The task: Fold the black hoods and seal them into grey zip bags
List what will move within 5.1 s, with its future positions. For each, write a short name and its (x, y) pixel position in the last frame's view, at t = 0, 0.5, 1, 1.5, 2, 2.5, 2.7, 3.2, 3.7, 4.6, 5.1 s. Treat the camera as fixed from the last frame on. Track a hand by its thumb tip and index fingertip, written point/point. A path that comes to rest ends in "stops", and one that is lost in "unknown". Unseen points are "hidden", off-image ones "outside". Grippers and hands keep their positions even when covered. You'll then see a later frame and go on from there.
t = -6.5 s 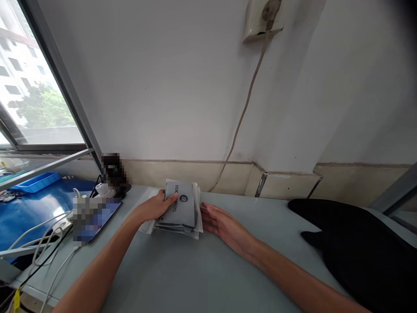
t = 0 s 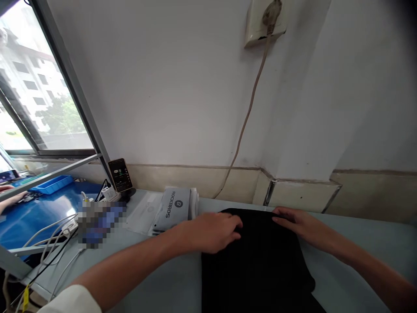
black fabric hood: (257, 265) (258, 262) (270, 282) (268, 274) (249, 260) (245, 249) (241, 240) (258, 264) (255, 263) (243, 280) (257, 277)
left hand: (239, 237)/(239, 227) (226, 197)/(224, 195) (235, 242)/(238, 233) (244, 271)/(240, 263) (244, 298)/(240, 258) (233, 285)/(238, 276) (226, 246)/(225, 252) (224, 251)/(214, 220) (223, 266)/(230, 241) (237, 278)/(234, 256) (227, 253)/(229, 237)
right hand: (268, 216)/(274, 226) (276, 200)/(277, 204) unknown

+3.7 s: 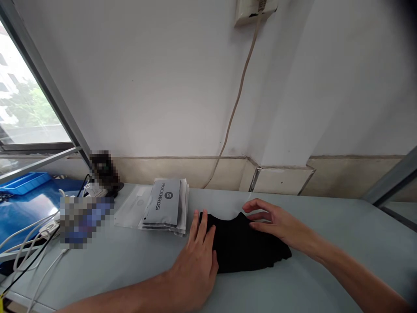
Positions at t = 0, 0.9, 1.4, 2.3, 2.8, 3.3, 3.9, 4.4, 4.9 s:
stack of packed grey zip bags: (165, 204) (165, 204) (165, 204) (165, 204) (165, 204) (165, 204) (160, 207) (148, 201) (134, 200)
black fabric hood: (241, 245) (231, 262) (243, 257) (252, 238) (249, 233) (253, 233) (251, 234) stops
frosted grey zip bag: (132, 207) (132, 207) (132, 207) (134, 215) (151, 170) (215, 252) (213, 240) (196, 219) (181, 215)
left hand: (212, 252)/(219, 227) (225, 261)/(222, 241) (216, 240)/(218, 224) (151, 199)/(148, 193) (152, 188)/(149, 171) (214, 228)/(224, 224) (202, 215)/(210, 204) (184, 203)/(186, 191) (172, 200)/(173, 191)
right hand: (248, 220)/(244, 212) (235, 261)/(231, 249) (252, 263)/(239, 242) (240, 218)/(241, 225) (246, 211)/(245, 211) (249, 210)/(247, 207) (248, 212)/(247, 211) (246, 210)/(244, 209) (245, 210)/(246, 210)

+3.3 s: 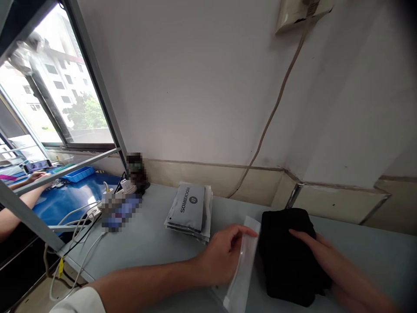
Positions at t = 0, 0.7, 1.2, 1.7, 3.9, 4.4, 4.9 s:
stack of packed grey zip bags: (189, 210) (187, 208) (174, 201) (162, 198) stops
black fabric hood: (290, 256) (287, 257) (288, 258) (287, 260) hidden (265, 289) (268, 285)
frosted grey zip bag: (244, 265) (240, 253) (220, 227) (205, 220) (212, 226) (225, 226) (230, 240)
left hand: (243, 240)/(254, 238) (227, 224)/(237, 214) (208, 208)/(210, 196) (196, 204)/(197, 194) (232, 231)/(238, 228) (249, 244)/(257, 243) (225, 213)/(213, 198)

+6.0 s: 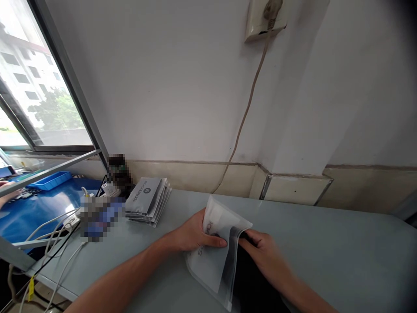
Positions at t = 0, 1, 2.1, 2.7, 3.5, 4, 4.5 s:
black fabric hood: (251, 276) (241, 278) (243, 241) (244, 243) (232, 225) (241, 231) (242, 245)
frosted grey zip bag: (218, 250) (212, 245) (209, 236) (212, 239) (212, 232) (223, 240) (227, 257)
left hand: (230, 247)/(226, 220) (223, 241)/(220, 221) (215, 223)/(213, 217) (217, 225)/(216, 220) (214, 212)/(207, 207) (222, 223)/(221, 218) (212, 219)/(209, 213)
right hand: (232, 232)/(223, 233) (227, 243)/(212, 236) (241, 232)/(233, 215) (238, 229)/(232, 215) (242, 220)/(242, 212) (245, 219)/(243, 208) (243, 222)/(238, 208)

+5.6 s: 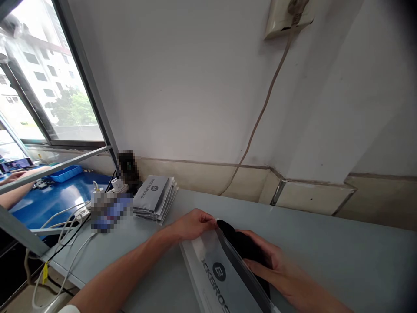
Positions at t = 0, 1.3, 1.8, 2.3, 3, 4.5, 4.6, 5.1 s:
black fabric hood: (240, 263) (234, 275) (231, 264) (232, 275) (240, 238) (246, 242) (246, 242) (246, 248)
frosted grey zip bag: (223, 274) (224, 274) (223, 264) (224, 273) (238, 237) (239, 240) (238, 239) (243, 246)
left hand: (224, 224)/(214, 237) (229, 222)/(228, 230) (218, 210)/(219, 217) (236, 224)/(235, 225) (238, 231)/(236, 223) (228, 211)/(229, 220) (229, 212)/(229, 222) (225, 213)/(229, 229)
right hand: (241, 253)/(226, 231) (234, 270)/(222, 254) (234, 251)/(229, 244) (232, 264)/(220, 253) (248, 237)/(242, 215) (257, 224)/(245, 214) (258, 223)/(247, 214) (249, 244)/(235, 222)

